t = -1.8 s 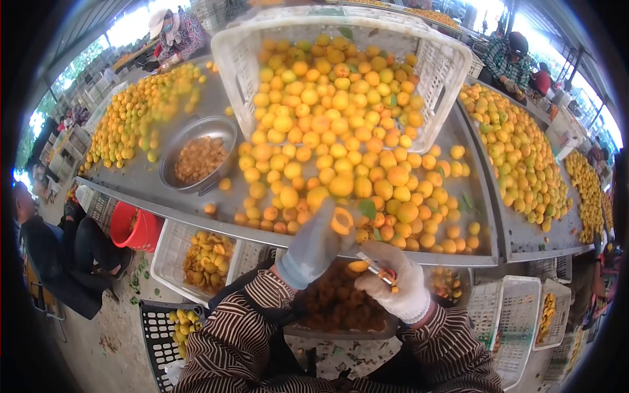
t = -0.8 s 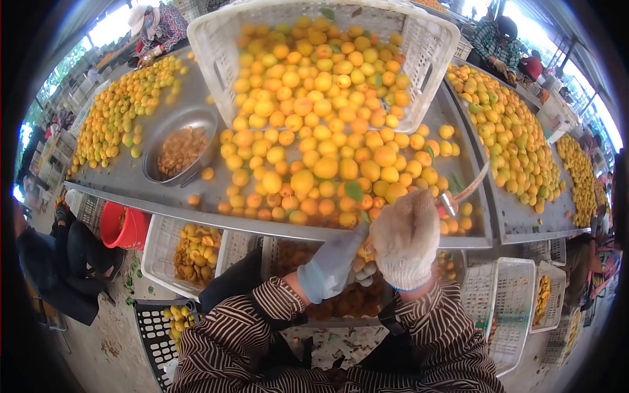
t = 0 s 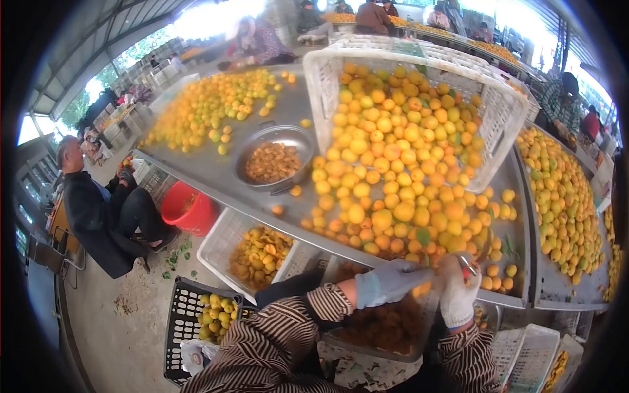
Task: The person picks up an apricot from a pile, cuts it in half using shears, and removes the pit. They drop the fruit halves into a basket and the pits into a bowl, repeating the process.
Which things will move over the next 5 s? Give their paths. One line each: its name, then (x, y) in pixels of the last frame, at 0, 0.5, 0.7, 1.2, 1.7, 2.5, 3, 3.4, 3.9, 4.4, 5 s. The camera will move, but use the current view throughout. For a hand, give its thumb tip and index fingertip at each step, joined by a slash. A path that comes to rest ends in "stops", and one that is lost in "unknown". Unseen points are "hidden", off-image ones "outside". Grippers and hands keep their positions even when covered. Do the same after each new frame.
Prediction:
red-handled curved knife: (470, 263) (462, 267) (457, 268) (475, 261) (482, 259) (489, 255) (481, 255) (476, 254) (466, 251) (448, 253) (439, 248)
yellow-orange apricot: hidden hidden hidden hidden hidden hidden hidden hidden (391, 186) (421, 251) (384, 227)
left hand: (427, 277)/(432, 280) (396, 270)/(393, 278) (335, 215)/(337, 230) (352, 186)/(345, 172) (396, 188)/(392, 181) (416, 226)/(418, 204) (382, 168)/(378, 163) (341, 178)/(339, 162) (389, 198)/(394, 177) (417, 249)/(430, 233) (386, 229)/(399, 217)
right hand: (447, 255)/(446, 260) (441, 268)/(442, 269) (440, 269)/(440, 270) (456, 256)/(455, 256) (466, 255)/(463, 255) (477, 249)/(474, 253) (466, 250)/(465, 250) (459, 251)/(460, 250) (452, 249)/(450, 249) (440, 270)/(440, 269) (418, 264)/(420, 262)

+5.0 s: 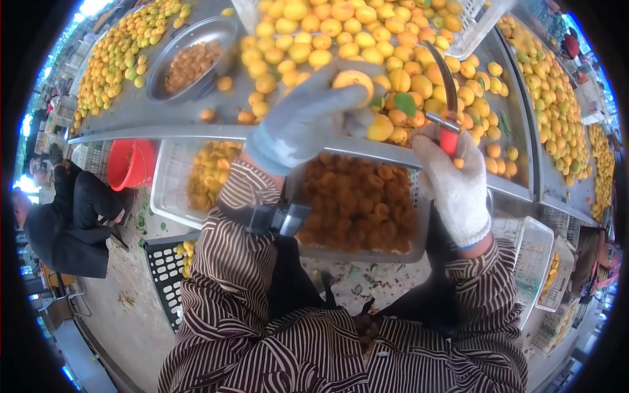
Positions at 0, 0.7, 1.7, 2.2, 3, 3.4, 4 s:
red-handled curved knife: (448, 116) (428, 142) (412, 133) (431, 130) (412, 144) (404, 147) (413, 141)
yellow-orange apricot: (353, 88) (402, 130) (388, 142) (381, 93) (373, 103) (373, 107) (385, 93)
left hand: (357, 89)/(373, 72) (425, 160)/(427, 120) (404, 171)/(403, 131) (382, 91)/(392, 79) (381, 123)/(382, 79) (383, 127)/(384, 87) (376, 85)/(395, 79)
right hand: (419, 141)/(421, 139) (416, 161)/(419, 150) (396, 169)/(385, 169) (411, 152)/(408, 147) (411, 161)/(416, 148) (403, 166)/(409, 154) (406, 159)/(416, 149)

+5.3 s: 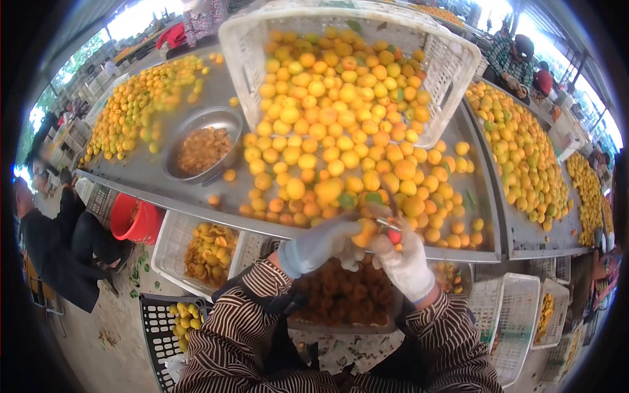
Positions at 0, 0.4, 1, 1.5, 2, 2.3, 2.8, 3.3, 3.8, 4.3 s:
red-handled curved knife: (392, 222) (385, 227) (407, 203) (460, 209) (462, 220) (465, 208) (413, 221) (453, 201) (447, 199) (448, 199)
yellow-orange apricot: (364, 232) (368, 232) (368, 229) (375, 239) (389, 256) (383, 262) (374, 255) (378, 291) hidden hidden
left hand: (354, 219)/(371, 228) (363, 227)/(364, 215) (348, 206)/(374, 212) (373, 228)/(381, 232) (395, 256)/(397, 249) (384, 247)/(389, 248) (369, 229)/(385, 242) (377, 289)/(378, 282) (343, 305)/(335, 292) (335, 290)/(336, 283)
right hand: (375, 235)/(376, 216) (361, 246)/(364, 223) (407, 212)/(376, 218) (433, 205)/(422, 214) (428, 211)/(429, 218) (435, 203)/(432, 222) (408, 218)/(401, 221) (424, 215)/(422, 216) (432, 215)/(430, 215) (430, 216)/(428, 212)

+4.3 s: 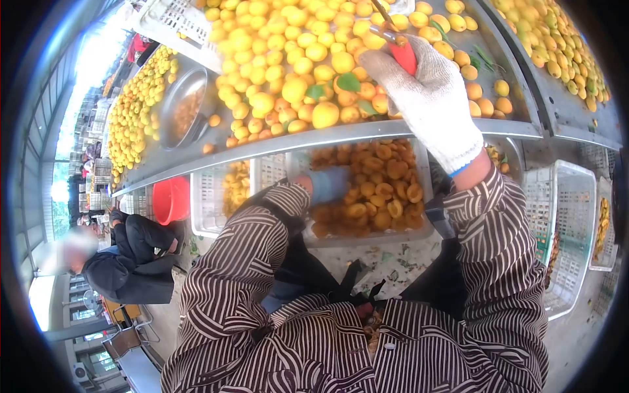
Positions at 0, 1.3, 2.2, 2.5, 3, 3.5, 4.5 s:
red-handled curved knife: (392, 34) (377, 58) (365, 71) (383, 49) (377, 58) (358, 72) (348, 103)
yellow apricot: (261, 103) (261, 103) (261, 103) (261, 103) (264, 104) (280, 95) (312, 105)
left hand: (348, 196)/(350, 188) (377, 149)/(396, 167) (170, 90)/(184, 85) (243, 87)/(243, 81) (266, 115)/(265, 86) (277, 107)/(284, 80) (332, 119)/(318, 90)
right hand: (365, 62)/(380, 64) (353, 89)/(376, 88) (347, 88)/(362, 80) (363, 64)/(369, 66) (359, 75)/(368, 77) (346, 92)/(353, 88) (341, 125)/(345, 104)

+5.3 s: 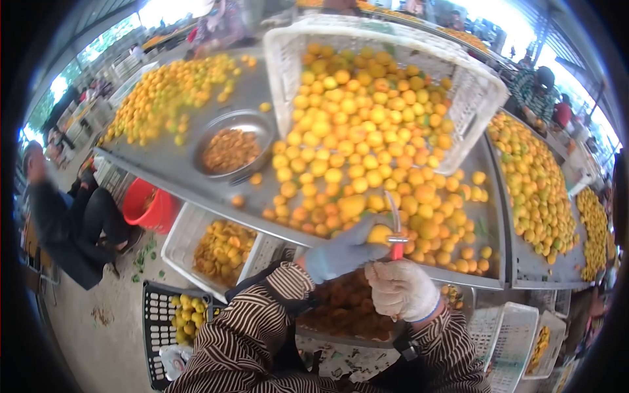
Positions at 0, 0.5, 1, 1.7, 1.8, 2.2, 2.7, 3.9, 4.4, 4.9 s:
red-handled curved knife: (397, 234) (393, 246) (384, 247) (381, 250) (380, 249) (384, 250) (379, 252) (398, 243) (406, 242) (425, 219)
yellow apricot: (380, 236) (371, 211) (371, 213) (375, 223) (373, 224) (374, 219) (378, 229) (388, 246) (386, 242) (394, 236)
left hand: (390, 256)/(394, 229) (369, 217)/(380, 200) (373, 216)/(380, 202) (364, 206)/(385, 219) (359, 208)/(381, 220) (373, 211)/(380, 205) (365, 213)/(389, 231) (386, 253)/(388, 226) (379, 234)/(389, 221) (372, 219)/(388, 222)
right hand: (379, 263)/(375, 275) (383, 257)/(385, 256) (376, 258)/(383, 259) (368, 264)/(372, 265) (370, 261)/(377, 256) (369, 265)/(372, 270) (367, 263)/(369, 259) (377, 259)/(387, 234) (380, 254)/(382, 233) (431, 225)/(399, 232)

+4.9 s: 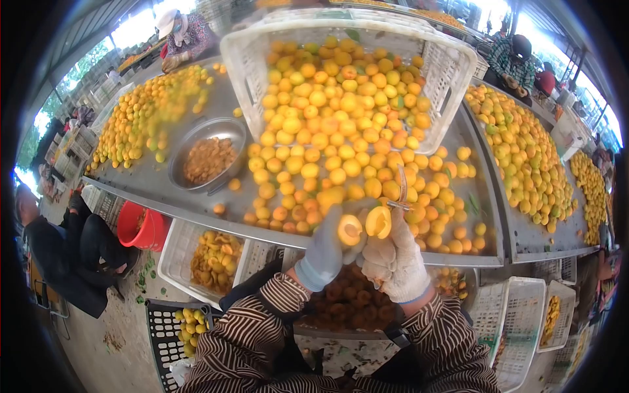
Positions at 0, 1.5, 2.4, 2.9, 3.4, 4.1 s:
red-handled curved knife: (400, 203) (464, 207) (458, 215) (460, 215) (462, 217) (371, 245)
yellow apricot: (365, 226) (372, 251) (376, 270) (376, 271) (377, 275) (355, 260)
left hand: (344, 211)/(364, 211) (371, 225)/(385, 255) (381, 265)/(379, 251) (386, 276)/(378, 257) (385, 253)/(402, 257) (361, 232)/(372, 241)
right hand: (407, 210)/(373, 221) (445, 198)/(428, 222) (434, 204)/(422, 235) (434, 205)/(423, 237) (445, 205)/(432, 231) (363, 247)/(369, 237)

